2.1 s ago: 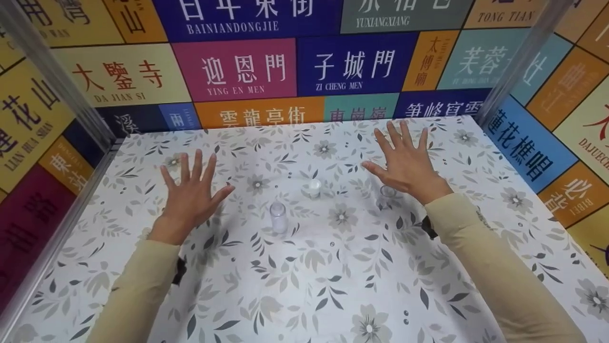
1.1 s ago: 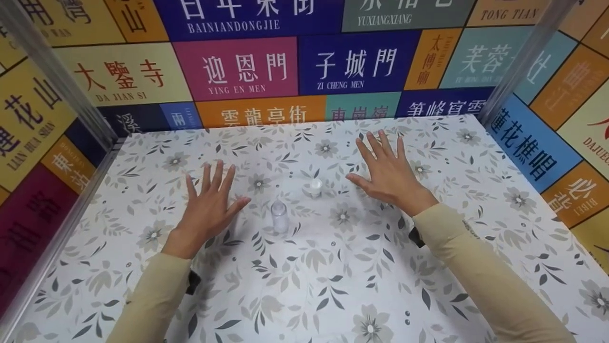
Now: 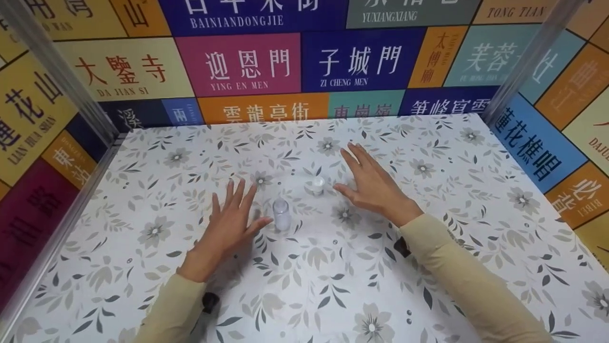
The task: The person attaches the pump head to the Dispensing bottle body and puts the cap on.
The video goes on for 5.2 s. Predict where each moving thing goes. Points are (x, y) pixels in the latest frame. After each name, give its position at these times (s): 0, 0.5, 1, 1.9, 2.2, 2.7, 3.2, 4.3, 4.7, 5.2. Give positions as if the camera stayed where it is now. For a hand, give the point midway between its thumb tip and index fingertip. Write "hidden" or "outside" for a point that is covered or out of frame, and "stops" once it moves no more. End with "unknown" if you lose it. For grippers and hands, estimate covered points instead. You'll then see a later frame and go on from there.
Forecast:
left hand: (269, 197) (276, 202) (284, 204) (292, 204) stops
right hand: (344, 164) (338, 169) (329, 172) (321, 178) stops

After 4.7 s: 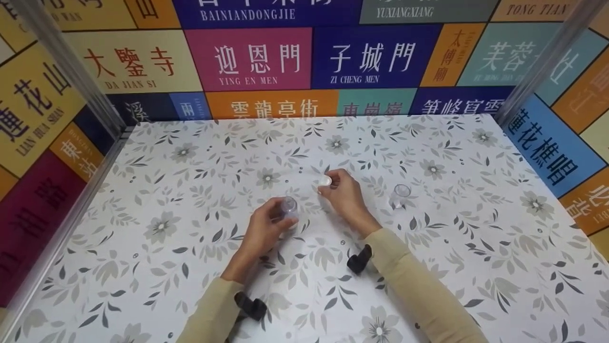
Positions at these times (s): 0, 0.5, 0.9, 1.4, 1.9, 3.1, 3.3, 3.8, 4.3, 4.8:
white pump head: (325, 182) (325, 181) (321, 180) (316, 182) (306, 184) (303, 187) (303, 189) (299, 189) (296, 184) (292, 185)
right hand: (329, 178) (327, 176) (326, 175) (321, 178) (312, 179) (305, 181) (305, 183) (299, 184) (299, 179) (294, 180)

